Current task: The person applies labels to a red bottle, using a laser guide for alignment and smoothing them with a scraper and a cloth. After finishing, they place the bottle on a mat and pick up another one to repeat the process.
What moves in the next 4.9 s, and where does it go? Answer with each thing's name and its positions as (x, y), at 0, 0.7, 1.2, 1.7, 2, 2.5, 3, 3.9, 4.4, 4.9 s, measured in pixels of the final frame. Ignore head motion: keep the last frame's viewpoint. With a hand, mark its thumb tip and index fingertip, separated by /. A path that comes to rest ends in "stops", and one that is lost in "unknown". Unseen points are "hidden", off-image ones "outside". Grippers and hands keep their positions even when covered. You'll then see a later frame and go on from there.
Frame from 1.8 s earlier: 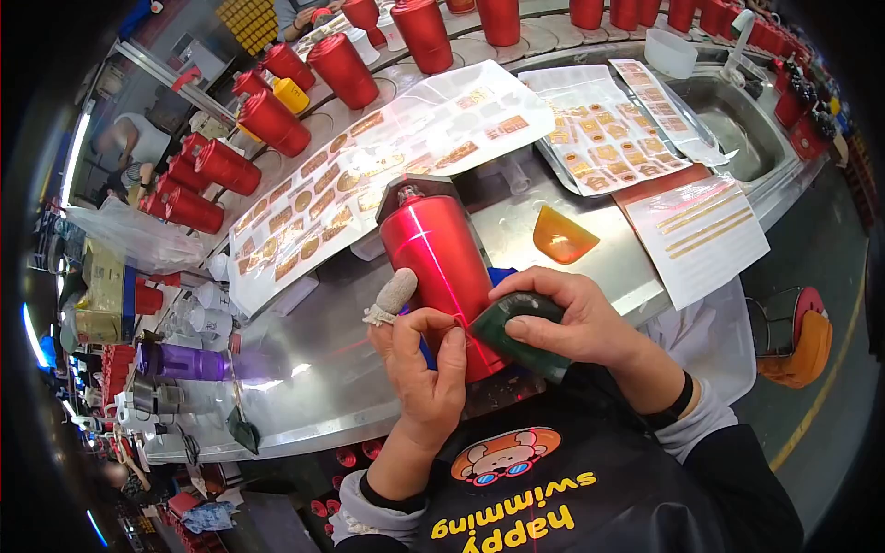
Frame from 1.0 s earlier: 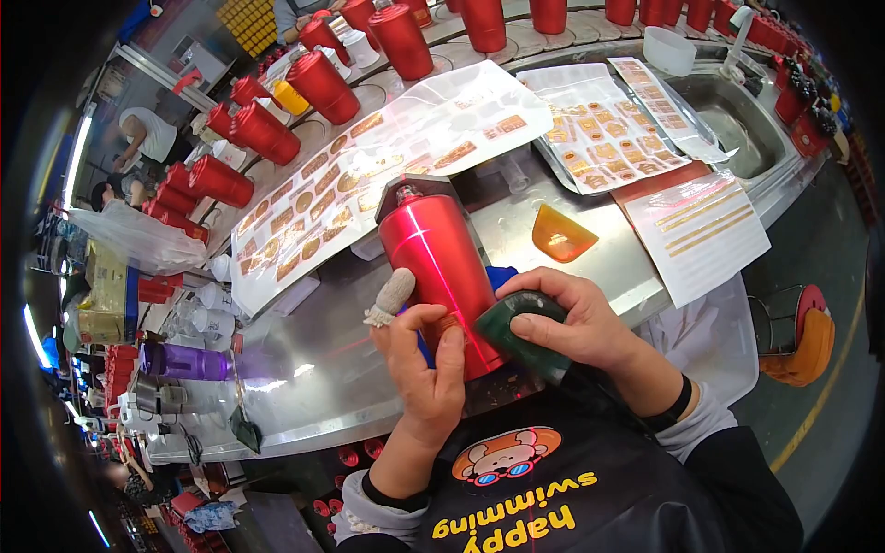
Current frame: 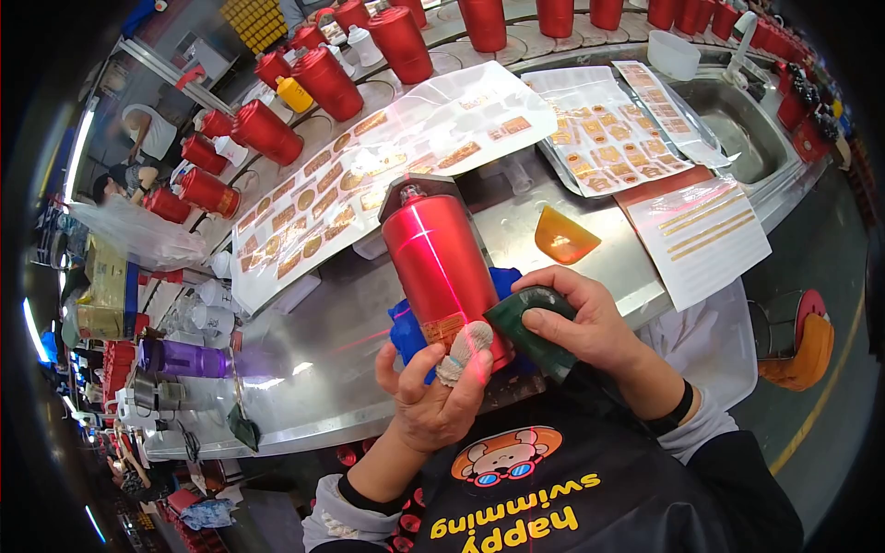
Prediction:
dark green scraper: (531, 328) (511, 330) (494, 358) (465, 303) (506, 278) (485, 371) (475, 321) (478, 393) (519, 386) (528, 339)
left hand: (474, 376)/(484, 359) (479, 380)/(414, 306) (478, 366)/(401, 307) (479, 370)/(404, 311) (493, 402)/(471, 367) (476, 394)/(434, 356) (481, 369)/(406, 314) (480, 371)/(406, 315) (483, 377)/(408, 312) (452, 371)/(412, 308)
right hand: (525, 320)/(516, 290) (508, 327)/(501, 293) (481, 376)/(465, 353) (463, 312)/(458, 292) (490, 285)/(494, 264) (489, 376)/(472, 356) (467, 333)/(458, 305) (500, 404)/(479, 393) (521, 393)/(516, 368) (524, 334)/(522, 324)

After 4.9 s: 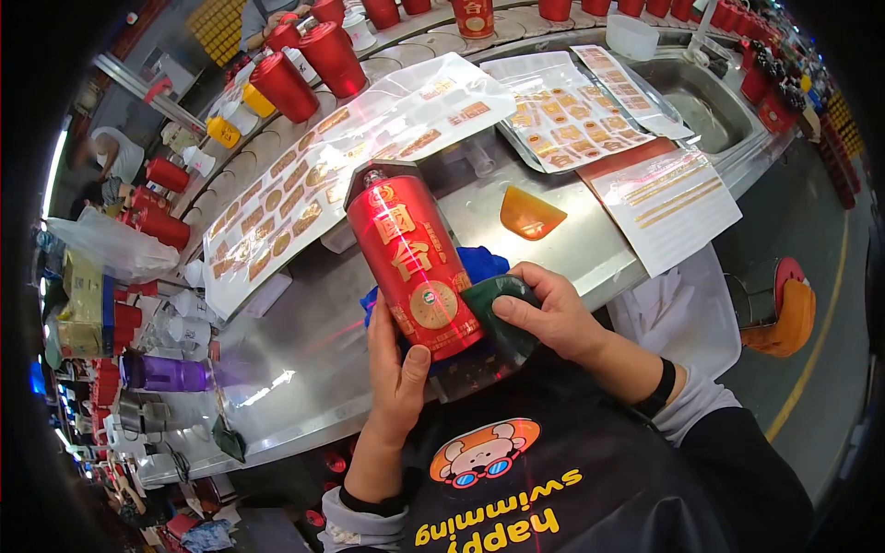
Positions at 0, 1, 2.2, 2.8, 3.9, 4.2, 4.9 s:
dark green scraper: (501, 312) (507, 309) (473, 227) (442, 284) (445, 358) hidden hidden
left hand: (426, 348)/(381, 291) (443, 392)/(444, 366) (455, 354)/(382, 305) (459, 355)/(373, 293) (457, 347)/(369, 288) (459, 347)/(372, 290) (459, 347)/(378, 293)
right hand: (496, 306)/(493, 299) (499, 301)/(498, 294) (465, 248)/(464, 222) (448, 308)/(435, 285) (472, 367)/(454, 348) (469, 364)/(444, 349) (666, 219)/(650, 201)

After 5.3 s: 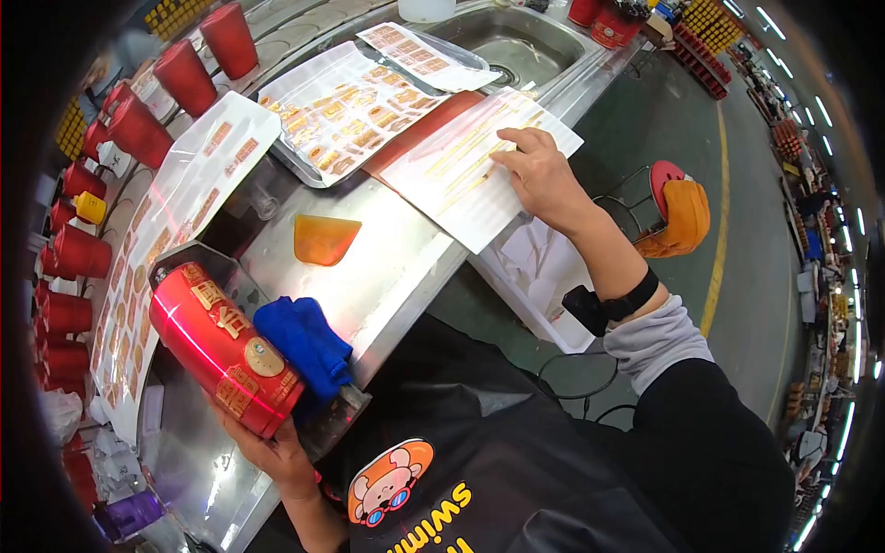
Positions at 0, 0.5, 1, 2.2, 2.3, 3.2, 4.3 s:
red bottle: (224, 347) (224, 347) (225, 349) (227, 343) (223, 343) (205, 362) (205, 363)
dark green scraper: hidden hidden (508, 165) hidden hidden (275, 351) hidden
thin gold strip label: (473, 188) (468, 199) (457, 205) (391, 235) (297, 304) (210, 487) (210, 481)
left hand: (281, 412)/(210, 383) (281, 416)/(210, 384) (280, 416)/(212, 388) (291, 408)/(216, 384) (298, 403)/(209, 383) (254, 434)/(253, 436) (259, 437)/(234, 441)
right hand: (507, 169)/(495, 161) (495, 186)/(489, 176) (489, 198)/(486, 189) (463, 220)/(469, 212) (427, 255)/(429, 247) (298, 415)/(303, 401) (303, 395)/(306, 380)

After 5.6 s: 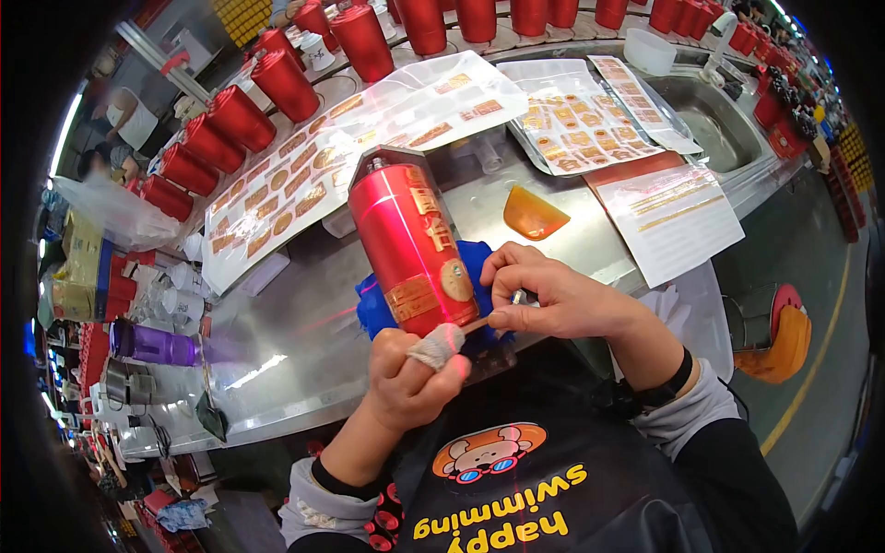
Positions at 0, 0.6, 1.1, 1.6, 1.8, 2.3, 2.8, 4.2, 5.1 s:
dark green scraper: (523, 296) (524, 293) (524, 292) (533, 292) (544, 293) (545, 289) (538, 292) (526, 294) hidden
left hand: (458, 367)/(467, 362) (459, 366)/(467, 359) (458, 364)/(465, 361) (442, 350)/(449, 363) (442, 348)/(447, 361) (455, 360)/(463, 362) (444, 352)/(448, 360) (458, 355)/(470, 364) (452, 350)/(465, 348)
right hand: (494, 330)/(509, 318) (494, 325)/(511, 315) (495, 322)/(512, 312) (502, 322)/(518, 313) (508, 326)/(520, 315) (509, 317)/(520, 303) (505, 319)/(517, 310) (493, 322)/(513, 314) (479, 324)/(499, 315)

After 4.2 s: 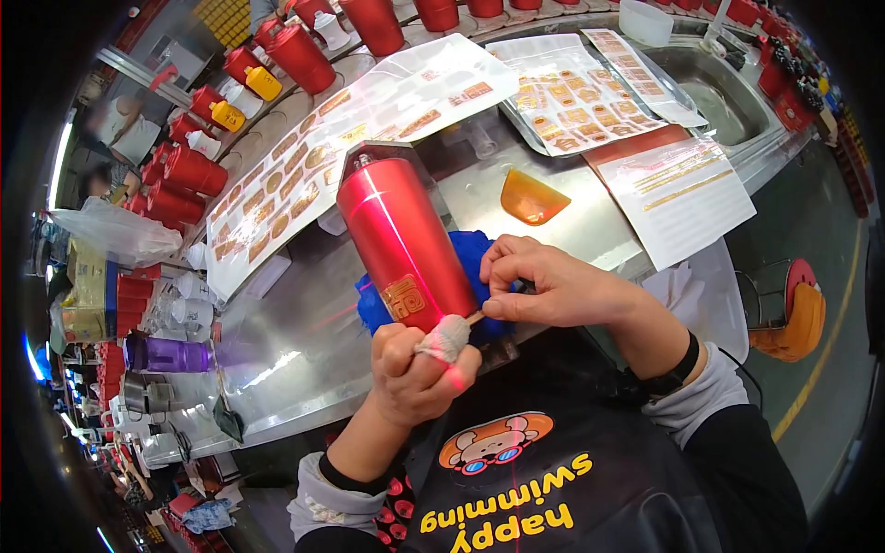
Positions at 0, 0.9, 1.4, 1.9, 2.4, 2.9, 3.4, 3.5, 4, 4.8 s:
red bottle: (407, 243) (412, 238) (421, 236) (432, 233) (405, 245) stops
dark green scraper: (523, 286) hidden hidden hidden hidden hidden hidden hidden hidden (510, 332)
thin gold strip label: (473, 318) hidden hidden hidden (445, 328) (470, 320) (451, 332) (450, 332) (446, 334) (426, 343)

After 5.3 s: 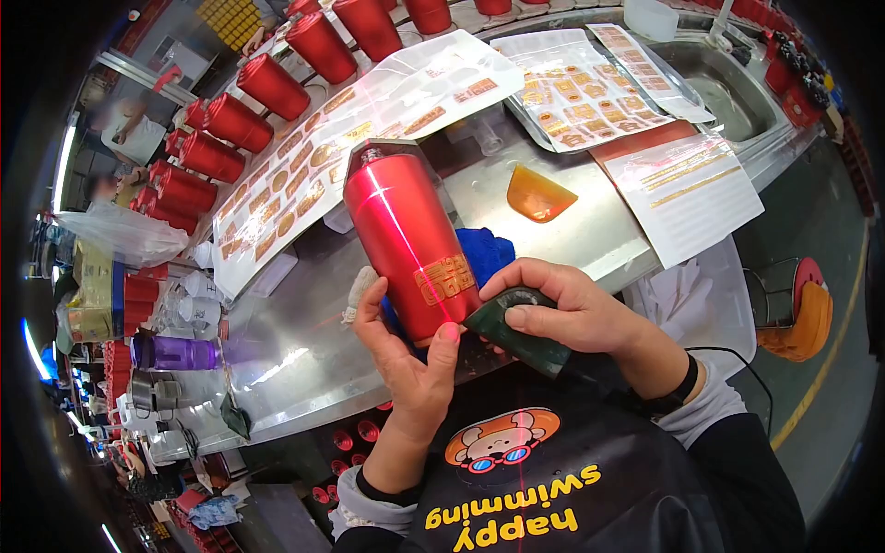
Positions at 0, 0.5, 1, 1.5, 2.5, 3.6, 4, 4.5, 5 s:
dark green scraper: (516, 328) (526, 321) (513, 314) (479, 341) (474, 340) (485, 340) (495, 330) (496, 255) hidden
thin gold strip label: (429, 341) (466, 325) (449, 334) (441, 337) (438, 339) (445, 338) stops
left hand: (449, 323)/(380, 279) (445, 359)/(452, 356) (413, 361)/(406, 359) (429, 357)/(407, 325) (446, 324)/(395, 281) (447, 333)/(378, 283) (459, 335)/(375, 281) (455, 333)/(370, 275) (454, 339)/(376, 272)
right hand: (508, 316)/(486, 299) (518, 312)/(496, 292) (502, 303)/(490, 284) (500, 337)/(486, 330) (495, 341)/(487, 339) (502, 344)/(493, 337) (516, 339)/(496, 333) (494, 275)/(480, 240) (510, 46)/(477, 52)

